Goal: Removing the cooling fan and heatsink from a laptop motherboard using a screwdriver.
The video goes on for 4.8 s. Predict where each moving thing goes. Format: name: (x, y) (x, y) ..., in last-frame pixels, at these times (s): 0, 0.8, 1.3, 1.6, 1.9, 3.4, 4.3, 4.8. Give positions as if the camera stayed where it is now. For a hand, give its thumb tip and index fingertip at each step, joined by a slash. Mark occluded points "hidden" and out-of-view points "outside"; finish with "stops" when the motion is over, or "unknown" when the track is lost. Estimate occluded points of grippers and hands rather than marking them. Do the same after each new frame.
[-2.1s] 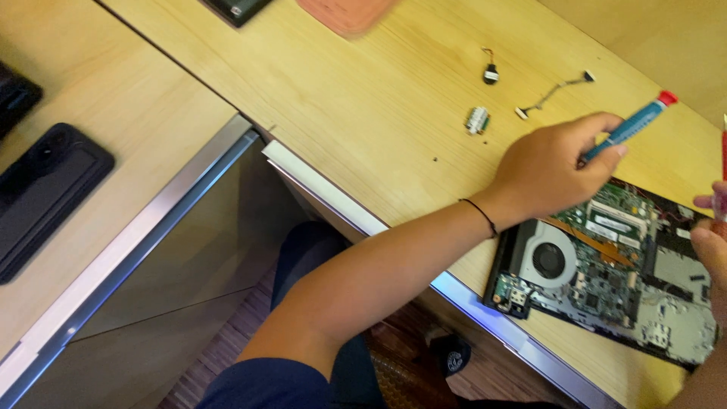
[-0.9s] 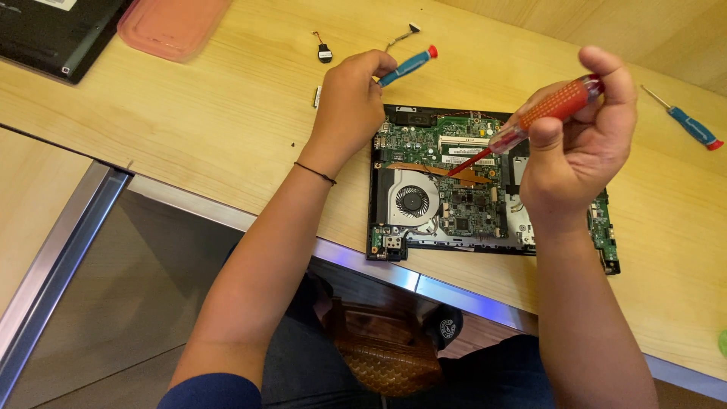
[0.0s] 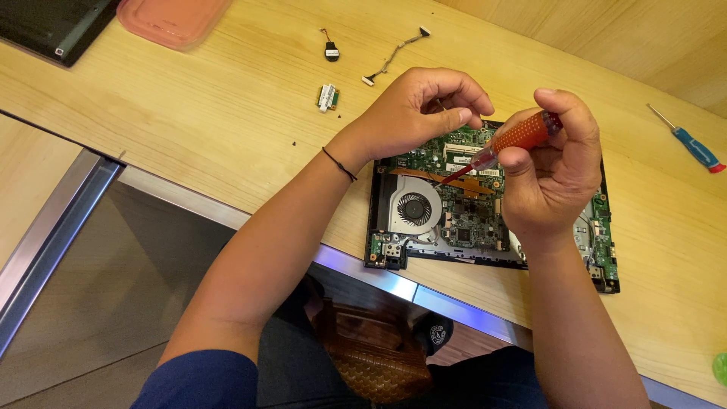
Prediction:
red-orange handled screwdriver: (502, 145) (494, 139) (468, 154) (478, 146) (489, 138) (480, 139) (494, 136) (486, 135)
left hand: (473, 117)/(488, 111) (475, 161)/(491, 156) (473, 180)/(476, 154) (475, 184)/(471, 149) (477, 158)/(485, 152) (474, 194)/(481, 151) (457, 157)/(457, 148) (457, 160)/(464, 155)
right hand: (506, 155)/(542, 99) (485, 128)/(512, 110) (521, 163)/(468, 167) (468, 135)/(460, 128) (480, 139)/(472, 107) (439, 139)/(488, 132) (479, 126)/(496, 114) (475, 132)/(484, 120)

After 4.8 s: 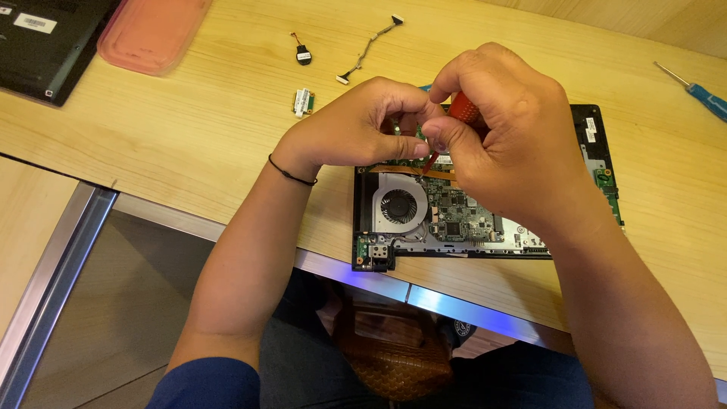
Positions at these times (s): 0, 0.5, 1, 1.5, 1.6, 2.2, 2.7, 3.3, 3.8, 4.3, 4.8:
red-orange handled screwdriver: (452, 123) (441, 133) (438, 130) (470, 110) (495, 94) (501, 104) (494, 109) (497, 109) (508, 102) (515, 92) (516, 104)
open laptop with exposed motherboard: (468, 200) (468, 200) (468, 200) (468, 200) (468, 200) (468, 200) (468, 200) (468, 200) (468, 200) (468, 200) (489, 190)
left hand: (429, 151)/(436, 146) (436, 155)/(437, 153) (442, 165)/(459, 126) (454, 145)/(460, 114) (441, 116)/(455, 84) (412, 176)/(423, 181) (407, 176)/(416, 185) (403, 164)/(418, 173) (399, 156)/(411, 165) (419, 166)/(421, 171) (421, 192)/(431, 180)
right hand: (438, 121)/(441, 108) (430, 137)/(400, 115) (448, 142)/(413, 103) (487, 122)/(464, 79) (505, 99)/(494, 50) (507, 105)/(494, 65) (492, 110)/(483, 74) (487, 104)/(488, 76) (499, 90)/(510, 57) (510, 76)/(522, 47) (504, 76)/(518, 42)

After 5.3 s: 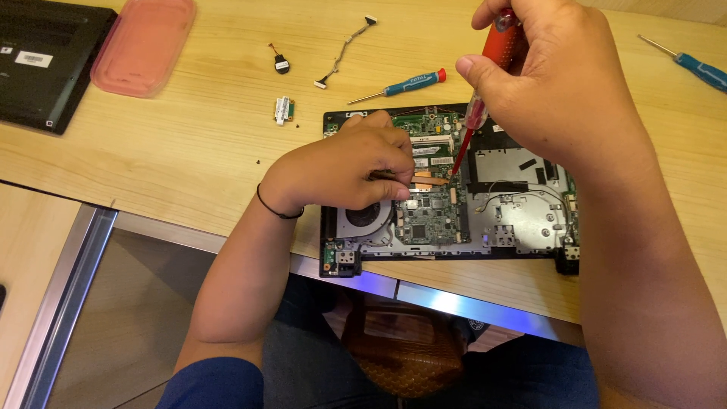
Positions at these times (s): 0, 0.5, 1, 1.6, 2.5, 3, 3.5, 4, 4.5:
red-orange handled screwdriver: (482, 95) (490, 97) (476, 101) (466, 95) (440, 121) (434, 124) (449, 119) stops
left hand: (409, 197)/(399, 196) (400, 218)/(408, 192) (357, 252)/(340, 182) (364, 256)/(350, 200) (361, 247)/(335, 208) (362, 248)/(335, 208) (361, 248)/(336, 208) (357, 239)/(339, 206) (351, 223)/(344, 209)
right hand: (463, 66)/(474, 35) (478, 39)/(475, 27) (457, 57)/(456, 46) (490, 44)/(477, 21) (438, 83)/(448, 74) (432, 89)/(441, 80) (451, 69)/(454, 67) (458, 65)/(460, 60) (451, 69)/(452, 67)

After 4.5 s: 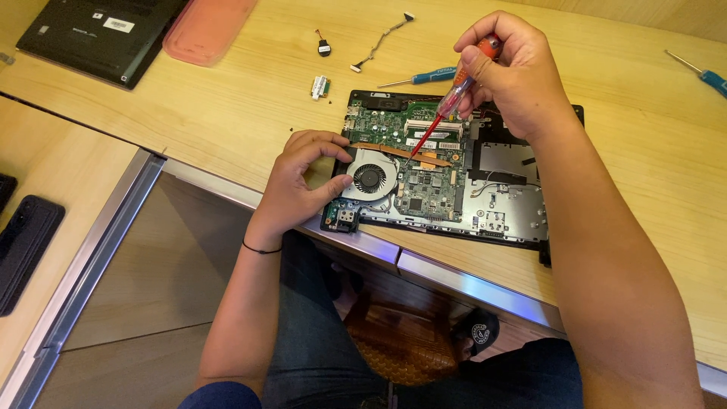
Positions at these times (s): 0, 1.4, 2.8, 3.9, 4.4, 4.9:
left hand: (353, 176)/(348, 162) (373, 219)/(377, 168) (378, 188)/(379, 158) (322, 143)/(321, 142) (331, 148)/(331, 148) (387, 166)/(390, 141)
right hand: (459, 51)/(462, 50) (454, 53)/(459, 47) (464, 44)/(467, 39) (446, 63)/(450, 53) (453, 54)/(459, 43) (471, 34)/(473, 33)

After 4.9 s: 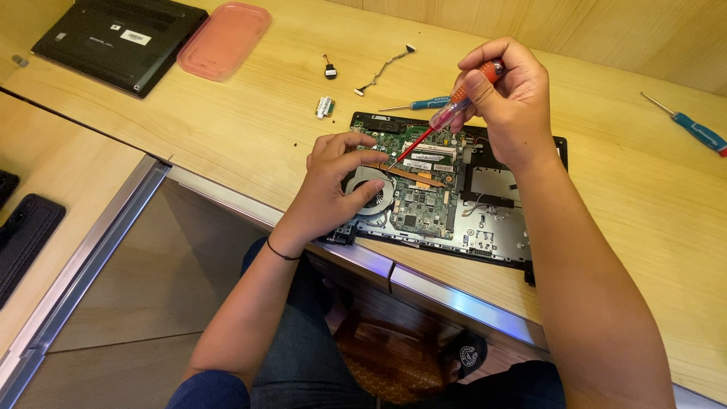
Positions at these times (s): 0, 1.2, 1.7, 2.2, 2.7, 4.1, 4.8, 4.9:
red-orange handled screwdriver: (448, 112) (446, 113) (464, 103) (466, 96) (434, 110) (409, 132) (419, 123) (419, 121)
left hand: (384, 184)/(388, 161) (390, 179)/(396, 175) (288, 147)/(291, 143) (284, 133)/(292, 123) (420, 121)/(429, 117) (393, 128)/(423, 141) (410, 130)/(436, 120) (415, 128)/(420, 135)
right hand: (465, 71)/(467, 69) (465, 71)/(466, 68) (486, 52)/(486, 49) (486, 51)/(488, 35) (444, 81)/(452, 59) (416, 118)/(404, 123) (431, 115)/(421, 91) (406, 116)/(420, 95)

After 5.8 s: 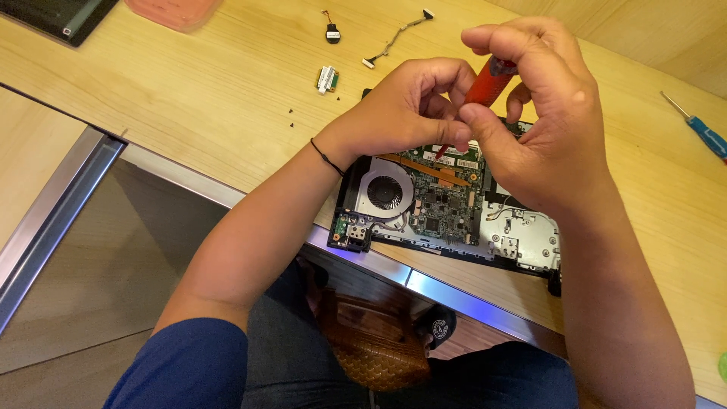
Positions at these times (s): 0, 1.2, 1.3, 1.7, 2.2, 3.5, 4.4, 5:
red-orange handled screwdriver: (475, 105) (463, 115) (470, 113) (468, 119) (475, 118) (510, 132) (530, 121) (508, 134)
left hand: (475, 143)/(468, 111) (462, 139)/(476, 130) (468, 131)/(481, 127) (463, 137)/(475, 135) (478, 166)/(468, 142) (490, 150)/(501, 142) (512, 152)/(500, 140) (507, 154)/(491, 126)
right hand: (473, 111)/(470, 39) (482, 120)/(449, 77) (434, 112)/(470, 62) (449, 136)/(459, 80) (475, 119)/(457, 100) (497, 114)/(534, 90) (541, 108)/(546, 94) (554, 140)/(508, 127)

